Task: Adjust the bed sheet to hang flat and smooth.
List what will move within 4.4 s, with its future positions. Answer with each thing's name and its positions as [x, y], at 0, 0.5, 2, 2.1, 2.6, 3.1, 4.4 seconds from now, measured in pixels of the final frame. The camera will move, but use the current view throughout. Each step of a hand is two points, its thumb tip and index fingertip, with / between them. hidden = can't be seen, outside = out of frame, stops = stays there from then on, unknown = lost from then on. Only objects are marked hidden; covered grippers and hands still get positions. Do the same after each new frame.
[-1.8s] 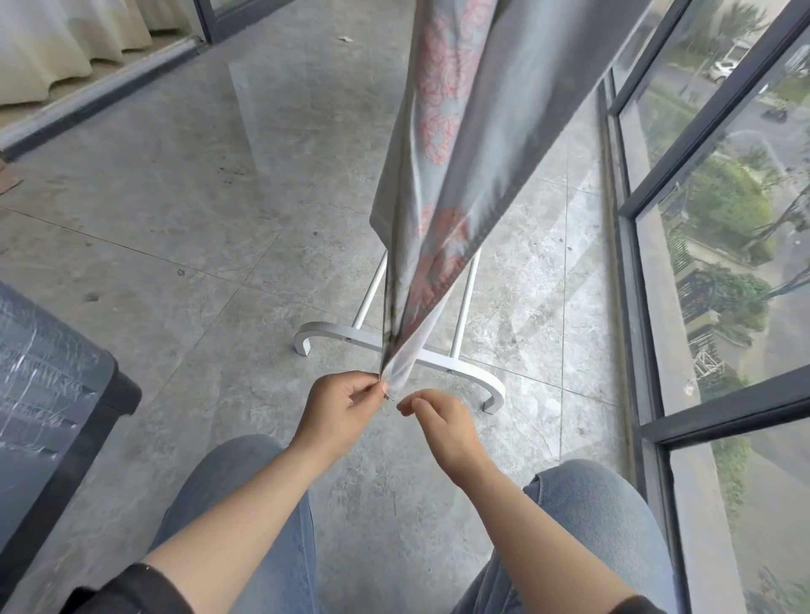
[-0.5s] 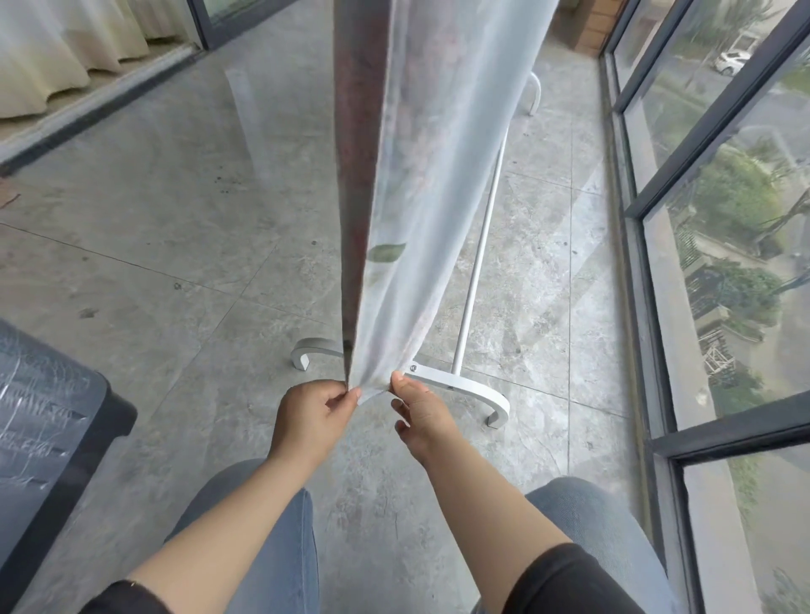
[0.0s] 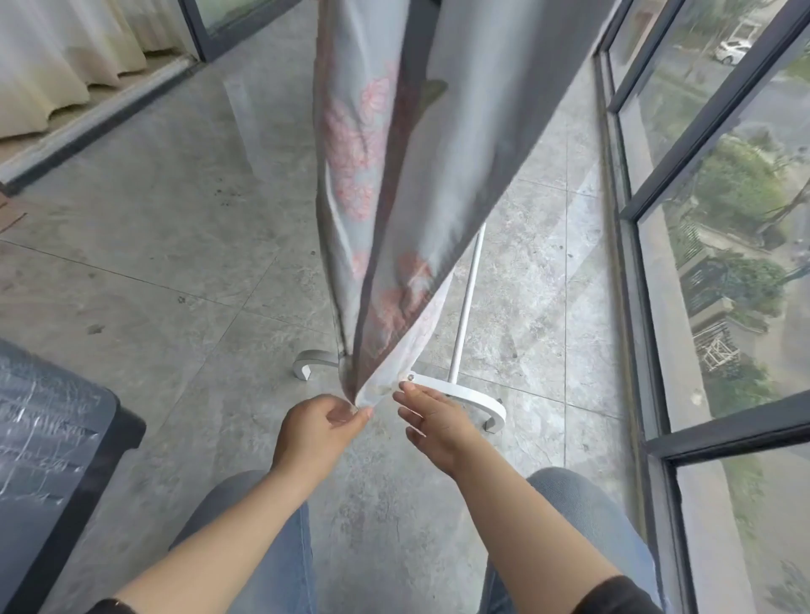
floral bed sheet: [430, 152] outside stops
left hand: [370, 408]/[356, 418] [453, 417]/[450, 397] unknown
right hand: [403, 384]/[398, 384] [504, 385]/[502, 379] unknown

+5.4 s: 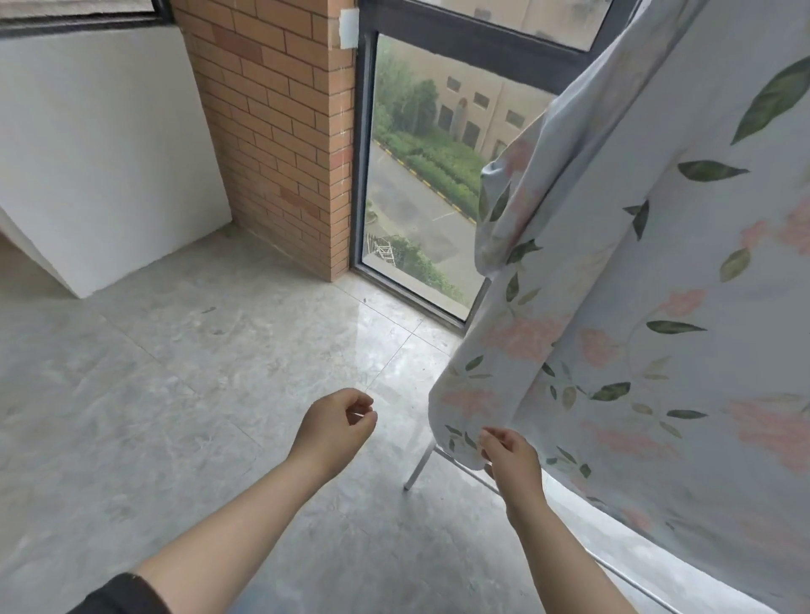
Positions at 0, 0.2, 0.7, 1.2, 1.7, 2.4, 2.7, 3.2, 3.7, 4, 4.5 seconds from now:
floral bed sheet: [658, 304] [658, 304] [658, 304] [658, 304] [658, 304] [485, 400] [477, 393] [481, 404] [474, 402] [478, 408] [480, 412]
left hand: [372, 411]/[376, 403] [367, 342]/[371, 337] [386, 277]/[392, 281] [406, 332]/[410, 335] [430, 386]/[436, 387] [446, 390]/[446, 383] [457, 392]/[469, 385] [439, 390]/[437, 389] [428, 400]/[432, 397] [425, 400]/[419, 392] [417, 404]/[412, 397]
right hand: [482, 434]/[481, 429] [465, 386]/[467, 385] [427, 334]/[433, 340] [415, 373]/[428, 386] [427, 407]/[443, 431] [430, 427]/[421, 426] [416, 415]/[411, 418] [414, 428]/[414, 429] [411, 418]/[410, 420] [408, 423]/[408, 426] [405, 419]/[404, 420]

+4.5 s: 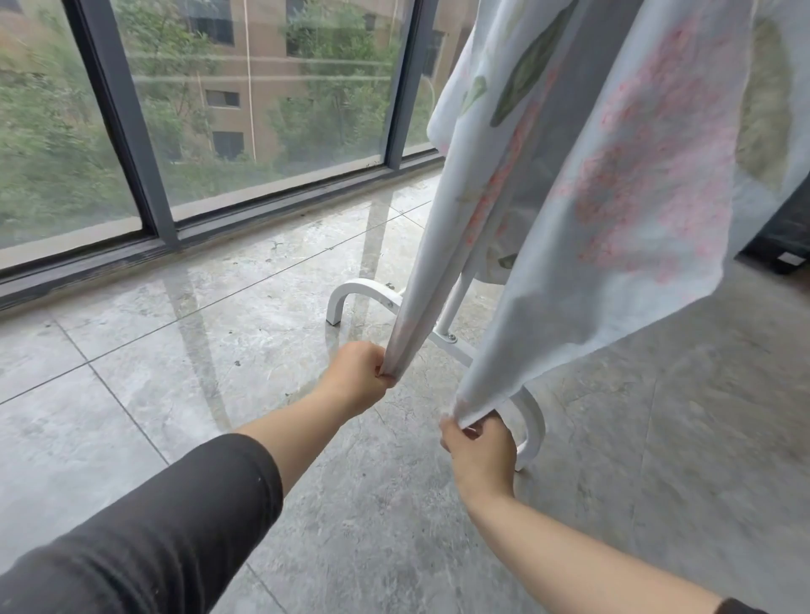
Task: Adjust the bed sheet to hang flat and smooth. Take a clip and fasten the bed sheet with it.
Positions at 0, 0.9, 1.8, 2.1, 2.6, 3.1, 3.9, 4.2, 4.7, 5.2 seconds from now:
floral bed sheet: [595, 158] [566, 187] [558, 186] hidden hidden hidden hidden hidden hidden hidden
left hand: [389, 378]/[378, 385] [410, 409]/[426, 410] [408, 409]/[420, 412] [405, 415]/[393, 405] outside unknown
right hand: [444, 416]/[448, 420] [426, 405]/[426, 416] [421, 404]/[426, 421] [460, 409]/[468, 401] outside unknown

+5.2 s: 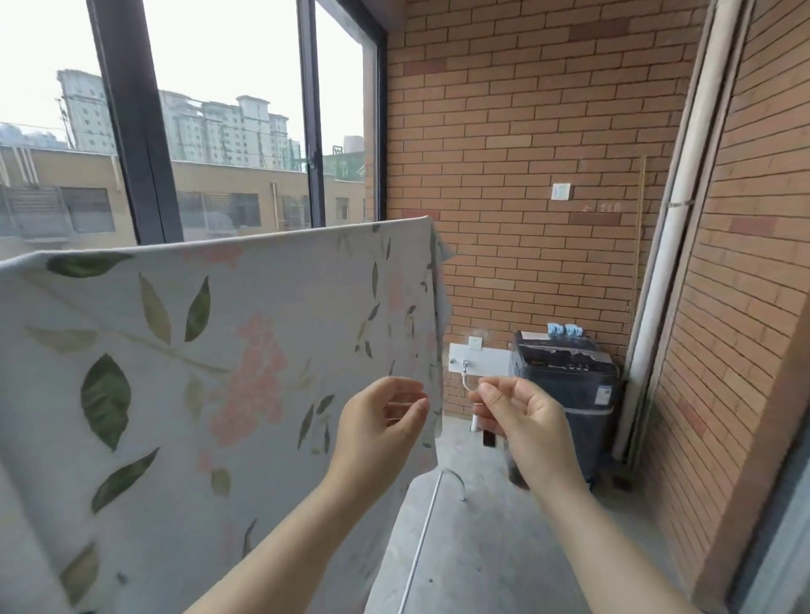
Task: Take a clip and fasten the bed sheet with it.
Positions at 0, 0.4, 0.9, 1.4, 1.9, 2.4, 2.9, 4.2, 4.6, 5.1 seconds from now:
left hand: [425, 398]/[426, 387] [552, 345]/[551, 338] [566, 317]/[570, 312] [579, 298]/[581, 296] [579, 291]/[581, 289] [569, 291]/[571, 290] [560, 304]/[561, 304] [555, 333]/[548, 335] [554, 335]/[546, 338] [557, 323]/[550, 329]
right hand: [484, 387]/[478, 385] [592, 333]/[587, 333] [604, 311]/[600, 311] [612, 293]/[609, 294] [608, 287]/[606, 287] [596, 290]/[594, 290] [588, 304]/[586, 304] [576, 332]/[576, 334] [578, 336]/[582, 339] [573, 327]/[577, 331]

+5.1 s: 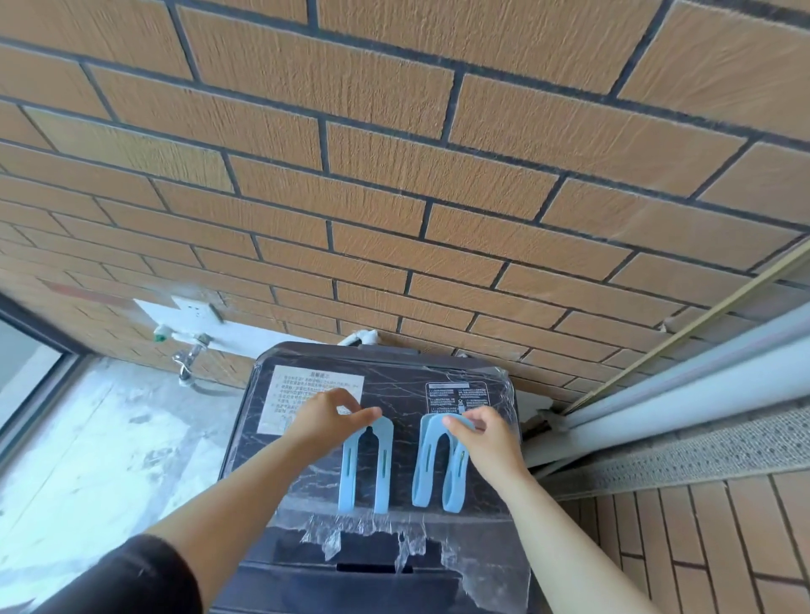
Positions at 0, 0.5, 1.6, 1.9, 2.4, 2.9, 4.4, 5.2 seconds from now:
large blue plastic clip: [367, 456] [367, 457] [354, 412] [352, 416] [171, 512] hidden hidden hidden
large blue plastic clip: [443, 456] [441, 455] [458, 414] [463, 411] [366, 372] hidden hidden hidden
left hand: [380, 407]/[359, 410] [380, 409]/[355, 404] [372, 436]/[357, 400] [372, 446]/[337, 363] [215, 530]/[132, 438] unknown
right hand: [444, 417]/[458, 421] [442, 416]/[462, 432] [449, 452]/[473, 411] [442, 441]/[489, 370] [350, 404]/[377, 297] unknown

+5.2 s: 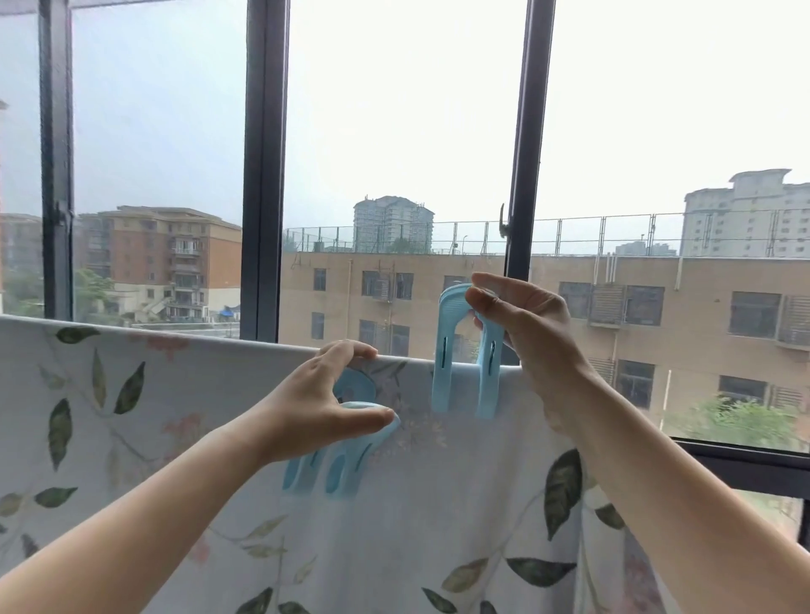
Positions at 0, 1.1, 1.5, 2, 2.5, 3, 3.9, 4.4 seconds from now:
large blue plastic clip: [344, 434] [323, 525] outside outside outside outside outside outside
left hand: [390, 413]/[383, 354] [360, 513]/[318, 422] outside/[1, 464] outside outside outside outside outside
right hand: [468, 295]/[470, 273] [410, 404]/[408, 404] [144, 431]/[134, 429] outside outside outside outside outside

